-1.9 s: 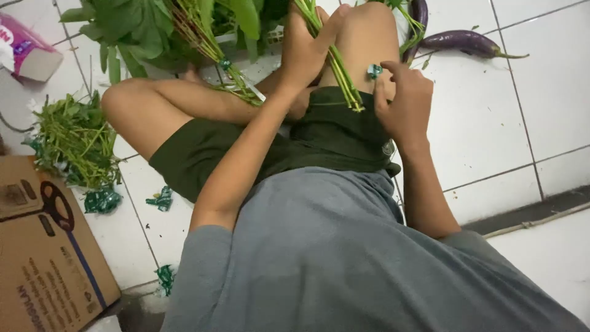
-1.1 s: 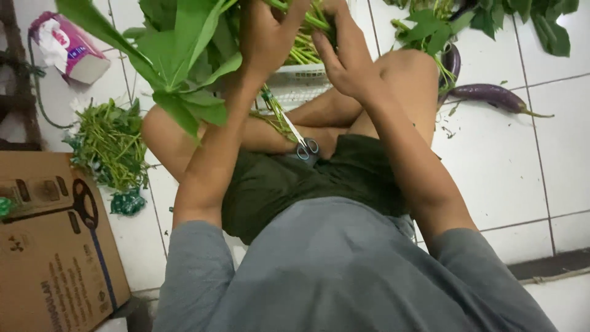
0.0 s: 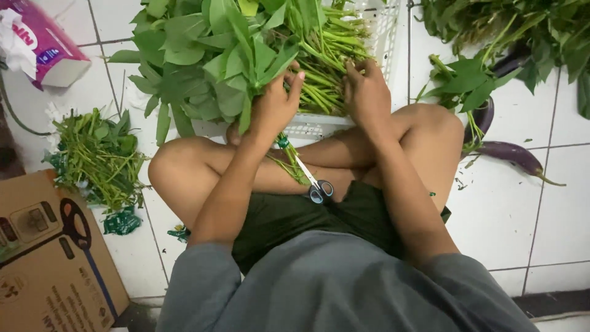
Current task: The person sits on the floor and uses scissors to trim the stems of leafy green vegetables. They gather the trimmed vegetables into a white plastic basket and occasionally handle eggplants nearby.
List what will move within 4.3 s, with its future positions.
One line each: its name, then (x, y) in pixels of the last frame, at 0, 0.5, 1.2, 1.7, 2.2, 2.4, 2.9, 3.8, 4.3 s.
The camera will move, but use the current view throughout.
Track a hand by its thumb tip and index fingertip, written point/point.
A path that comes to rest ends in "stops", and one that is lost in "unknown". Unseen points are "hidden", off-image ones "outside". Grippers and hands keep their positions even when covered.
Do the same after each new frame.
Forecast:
cassava leaf bunch with red and green stems: (242, 88) (244, 78) (253, 71) (277, 92) (298, 135) (313, 152) (302, 82) (238, 89) (245, 93)
green tape band: (282, 141) (285, 137) (321, 153) (350, 166) (400, 222) (410, 232) hidden hidden (278, 151)
left hand: (299, 76)/(296, 67) (287, 72)/(300, 68) (264, 77)/(268, 65) (259, 66)/(237, 58) (240, 64)/(232, 53) (257, 94)/(252, 87) (301, 174)/(310, 154) (251, 138)/(270, 124) (259, 153)/(276, 151)
right hand: (349, 82)/(346, 64) (334, 102)/(331, 97) (283, 151)/(292, 128) (326, 195)/(324, 167) (371, 264)/(367, 226) (384, 282)/(378, 244) (314, 187)/(325, 164) (311, 187)/(325, 179) (315, 194)/(322, 177)

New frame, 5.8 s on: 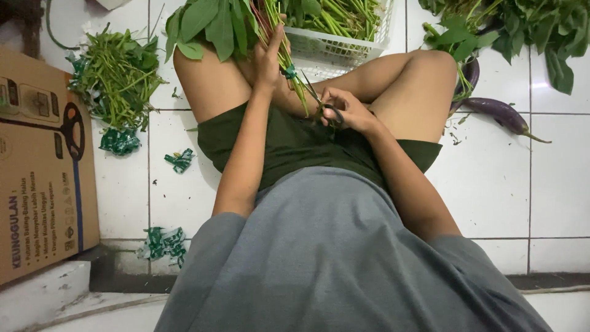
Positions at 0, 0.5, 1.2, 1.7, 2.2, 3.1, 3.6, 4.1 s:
left hand: (277, 29)/(287, 19) (275, 28)/(288, 20) (282, 30)/(291, 19) (281, 31)/(293, 23) (292, 41)/(299, 33) (286, 37)/(294, 30) (288, 35)/(292, 27) (289, 35)/(292, 25)
right hand: (325, 112)/(326, 109) (319, 125)/(322, 105) (316, 123)/(324, 110) (316, 123)/(326, 107) (320, 108)/(330, 96) (326, 120)/(332, 113) (322, 119)/(328, 110) (318, 116)/(325, 108)

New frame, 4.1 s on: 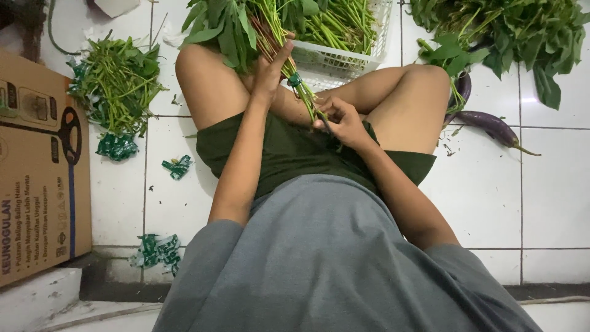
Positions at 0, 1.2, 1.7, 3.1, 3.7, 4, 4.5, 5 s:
cassava leaf bunch with red and green stems: (256, 26) (258, 30) (256, 32) (258, 34) (263, 33) (265, 35) (280, 40) (289, 43)
green tape band: (294, 80) (289, 83) (290, 82) (291, 84) (297, 84) (300, 86) (312, 93) (316, 98)
left hand: (290, 46)/(293, 36) (286, 46)/(292, 36) (287, 46)/(291, 35) (285, 50)/(293, 36) (292, 49)/(297, 36) (300, 54)/(302, 40) (317, 75)/(317, 45) (320, 81)/(311, 84)
right hand: (316, 124)/(323, 116) (328, 117)/(332, 111) (326, 122)/(330, 115) (324, 114)/(325, 106) (329, 114)/(330, 106) (329, 122)/(331, 116) (333, 107)/(331, 100) (327, 101)/(325, 97)

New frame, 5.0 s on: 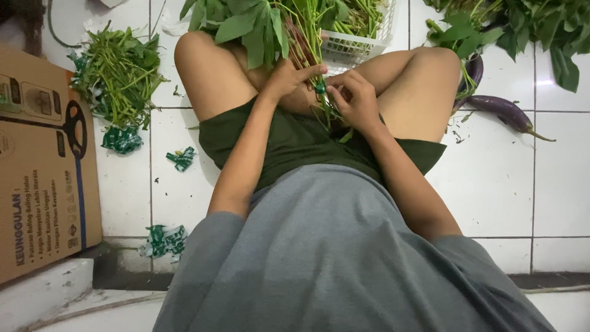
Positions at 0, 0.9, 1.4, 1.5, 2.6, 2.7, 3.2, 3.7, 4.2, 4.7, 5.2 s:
cassava leaf bunch with red and green stems: (290, 30) (280, 29) (280, 32) (282, 33) (386, 58) (389, 59) (389, 67) (385, 64) (379, 54) (370, 36) outside
green tape band: (320, 88) (328, 87) (334, 83) (334, 84) (450, 104) (450, 104) (456, 106) (443, 120) (443, 124) (439, 124) (435, 124)
left hand: (323, 69)/(315, 73) (319, 71)/(329, 59) (325, 72)/(332, 60) (326, 72)/(333, 60) (429, 92)/(430, 83) (430, 91)/(433, 83) (430, 100)/(432, 91) (431, 86)/(429, 87) (428, 77)/(425, 77) (431, 70)/(435, 55) outside
right hand: (331, 90)/(329, 86) (342, 83)/(330, 89) (345, 85)/(337, 95) (345, 85)/(337, 93) (443, 133)/(449, 127) (445, 133)/(456, 123) (445, 110)/(446, 110) (444, 126)/(447, 123) (445, 128)/(452, 131) (424, 92)/(443, 68) outside

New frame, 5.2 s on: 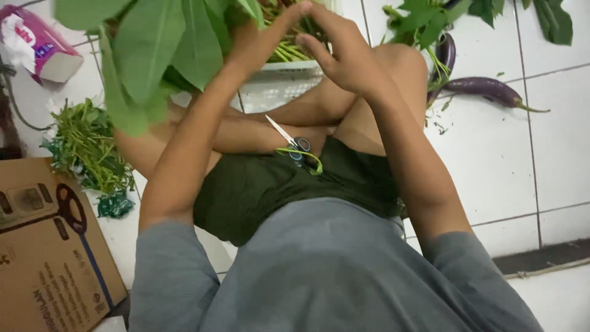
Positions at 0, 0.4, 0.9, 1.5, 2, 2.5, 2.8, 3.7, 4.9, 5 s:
cassava leaf bunch with red and green stems: (230, 32) (227, 11) (240, 24) outside stops
left hand: (300, 11)/(292, 13) (278, 51)/(264, 63) (295, 53)/(284, 53) (364, 31)/(369, 31) outside outside outside outside outside outside
right hand: (302, 41)/(296, 10) (299, 39)/(293, 21) (306, 34)/(306, 27) (365, 6)/outside outside outside outside outside outside outside

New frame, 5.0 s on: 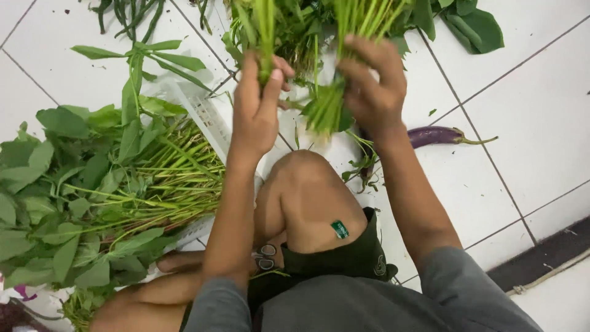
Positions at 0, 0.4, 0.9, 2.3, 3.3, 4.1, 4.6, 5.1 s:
thin bunch of water spinach: (265, 26) (281, 116) (179, 240) (172, 289) (79, 298) (101, 294) (136, 297) (133, 308)
thick bunch of water spinach with green tape: (361, 23) (311, 110) (185, 243) (166, 296) (72, 304) (131, 274) (130, 307) (131, 314)
left hand: (279, 73)/(283, 62) (304, 172)/(300, 134) (220, 292)/(189, 241) (193, 310)/(189, 293) (108, 318)/(105, 296) (138, 296)/(137, 288) (175, 310)/(170, 292) (170, 310)/(160, 297)
right hand: (348, 60)/(340, 64) (299, 176)/(287, 168) (199, 279)/(219, 256) (196, 313)/(191, 300) (140, 243)/(116, 231) (171, 284)/(164, 279) (181, 319)/(170, 306) (242, 308)/(235, 297)

